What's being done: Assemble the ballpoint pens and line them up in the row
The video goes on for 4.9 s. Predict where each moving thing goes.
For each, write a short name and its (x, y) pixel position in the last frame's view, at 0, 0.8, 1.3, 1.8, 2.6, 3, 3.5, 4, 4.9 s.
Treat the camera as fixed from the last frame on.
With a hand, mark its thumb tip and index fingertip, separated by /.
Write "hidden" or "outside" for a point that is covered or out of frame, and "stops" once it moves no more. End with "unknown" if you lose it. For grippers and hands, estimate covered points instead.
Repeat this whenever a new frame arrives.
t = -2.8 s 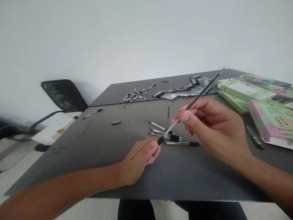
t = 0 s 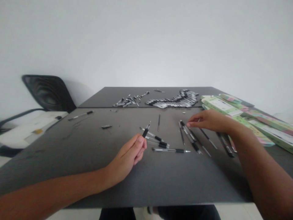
clear pen barrel with black grip: (142, 138) (143, 136) (140, 136) (147, 135) (138, 135) (145, 139) (146, 142) (148, 143) (138, 138)
black ink refill: (145, 134) (146, 132) (143, 132) (149, 131) (141, 131) (148, 135) (149, 139) (151, 141) (140, 134)
clear pen cap with black clip: hidden hidden hidden (126, 105) (141, 115) (157, 125) (161, 124) (158, 128) (157, 131)
left hand: (143, 136)/(145, 149) (142, 135)/(145, 146) (139, 133)/(141, 146) (144, 135)/(147, 145) (136, 132)/(140, 146) (143, 138)/(145, 150) (145, 140)/(147, 152) (147, 143)/(149, 155) (143, 139)/(144, 149)
right hand: (187, 124)/(189, 125) (182, 109)/(184, 108) (131, 105)/(131, 104) (125, 106)/(126, 105) (138, 115)/(142, 115) (155, 133)/(157, 128) (162, 130)/(159, 122) (161, 131)/(155, 125) (158, 137)/(155, 131)

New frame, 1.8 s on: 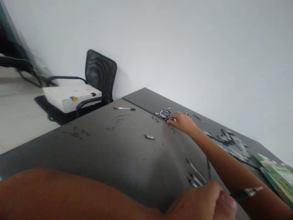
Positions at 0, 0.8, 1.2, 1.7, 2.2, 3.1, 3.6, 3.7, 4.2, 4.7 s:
clear pen barrel with black grip: (229, 199) (228, 197) (219, 199) (222, 207) (226, 212) (224, 201) (213, 206) (211, 202) (204, 190) (206, 192)
black ink refill: (237, 197) (234, 194) (224, 197) (227, 204) (231, 210) (227, 195) (217, 200) (215, 196) (206, 183) (207, 183)
clear pen cap with black clip: (168, 119) (226, 162) (262, 200) (278, 207) (280, 216) outside outside (232, 215) (217, 195) (218, 197)
left hand: (230, 199)/(222, 213) (231, 195)/(224, 217) (222, 200)/(214, 217) (230, 209)/outside (238, 219)/outside (244, 217)/outside outside outside (228, 202)/(208, 206) (230, 202)/(208, 206)
right hand: (168, 121)/(167, 119) (232, 166)/(217, 158) outside/(253, 200) outside/(266, 198) outside/(271, 205) outside/(265, 214) outside/(255, 218) outside/(277, 187) (268, 205)/(259, 198) outside/(292, 206)

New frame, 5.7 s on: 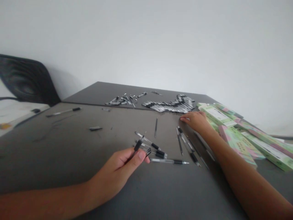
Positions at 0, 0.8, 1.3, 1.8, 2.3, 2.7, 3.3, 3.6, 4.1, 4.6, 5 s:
clear pen barrel with black grip: (134, 152) (137, 154) (143, 162) (141, 159) (142, 159) (142, 159) (140, 155) (140, 158) (139, 155) stops
black ink refill: (137, 146) (141, 148) (148, 159) (146, 155) hidden hidden hidden hidden hidden hidden hidden
clear pen cap with black clip: (148, 153) (150, 155) (156, 165) (154, 162) (155, 162) (154, 161) (153, 157) (154, 160) (153, 158) stops
silver pen tip cone: (180, 118) (159, 123) (150, 136) (147, 139) (146, 142) (142, 145) (146, 139) (149, 142) (147, 140) (146, 139) (145, 138)
left hand: (145, 150)/(147, 163) (147, 153)/(150, 167) (151, 165)/(152, 178) (150, 160)/(151, 174) (150, 160)/(152, 175) (150, 160)/(151, 175) (148, 157)/(150, 173) (150, 159)/(150, 174) (150, 157)/(150, 172) (149, 156)/(150, 171) (149, 156)/(149, 169)
right hand: (182, 118)/(181, 119) (161, 119)/(157, 119) (158, 135)/(158, 124) (158, 136)/(163, 130) (156, 140)/(163, 140) (151, 144)/(160, 140) (155, 142)/(144, 130) (145, 146)/(148, 140) (149, 144)/(146, 133) (146, 145)/(143, 132) (143, 141)/(136, 138)

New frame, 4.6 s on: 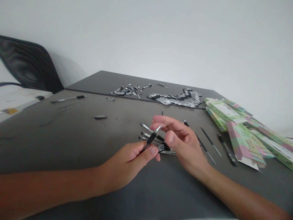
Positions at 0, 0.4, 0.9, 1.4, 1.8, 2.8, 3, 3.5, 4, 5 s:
clear pen barrel with black grip: (146, 145) (146, 145) (147, 146) (147, 146) (147, 146) (139, 136) (140, 137) (144, 142) (147, 149) (150, 147)
clear pen cap with black clip: (161, 148) (160, 148) (161, 150) (161, 150) (161, 150) (154, 137) (155, 138) (168, 125) (172, 124) (166, 130)
silver pen tip cone: (158, 129) (158, 128) (159, 128) (158, 128) (158, 129) (144, 115) (147, 117) (154, 125) (162, 134) hidden
left hand: (158, 147)/(157, 162) (157, 146)/(156, 160) (159, 149)/(155, 164) (158, 148)/(153, 164) (158, 148)/(153, 164) (149, 134)/(144, 150) (151, 138)/(142, 154) (152, 141)/(140, 162) (151, 146)/(136, 168) (154, 144)/(147, 163)
right hand: (159, 135)/(155, 121) (154, 130)/(147, 127) (156, 131)/(147, 127) (155, 132)/(145, 128) (155, 132)/(147, 130) (154, 146)/(150, 130) (150, 149)/(146, 137) (171, 121)/(162, 122) (173, 123)/(165, 129) (164, 132)/(158, 131)

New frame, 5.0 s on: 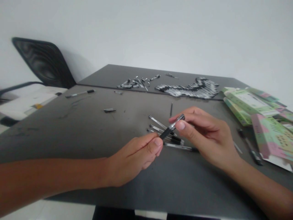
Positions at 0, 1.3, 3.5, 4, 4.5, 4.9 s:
clear pen barrel with black grip: (159, 140) (164, 144) (214, 80) (213, 80) hidden hidden
clear pen cap with black clip: (177, 122) (184, 131) hidden hidden hidden hidden
left hand: (163, 138)/(156, 156) (168, 147)/(155, 163) unknown
right hand: (175, 125)/(168, 124) (229, 118)/(194, 84) (209, 81)/(210, 80) (222, 64)/(225, 60) (250, 70)/(245, 64) (227, 122)/(226, 123)

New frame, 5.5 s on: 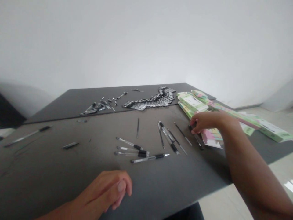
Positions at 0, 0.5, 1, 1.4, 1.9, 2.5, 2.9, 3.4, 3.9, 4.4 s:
clear pen barrel with black grip: (196, 137) (190, 130) (132, 173) (127, 170) (124, 168) (125, 170) (127, 174) (131, 178) stops
black ink refill: (183, 134) (183, 134) (183, 134) (183, 134) (182, 134) (181, 131) (160, 123) (150, 140) stops
left hand: (127, 180)/(129, 198) (134, 191)/(125, 202) (134, 170)/(137, 169) (130, 169)/(133, 174) (129, 164)/(130, 168) (129, 165)/(130, 170) (131, 173)/(133, 176) (134, 179)/(137, 185) stops
right hand: (194, 133)/(191, 128) (186, 127)/(180, 118) (136, 171)/(134, 160) (156, 133)/(155, 125) (180, 132)/(186, 133) (180, 128)/(186, 131) (159, 117)/(165, 125) (152, 127)/(158, 133) (153, 127)/(160, 131) (153, 130)/(159, 136)

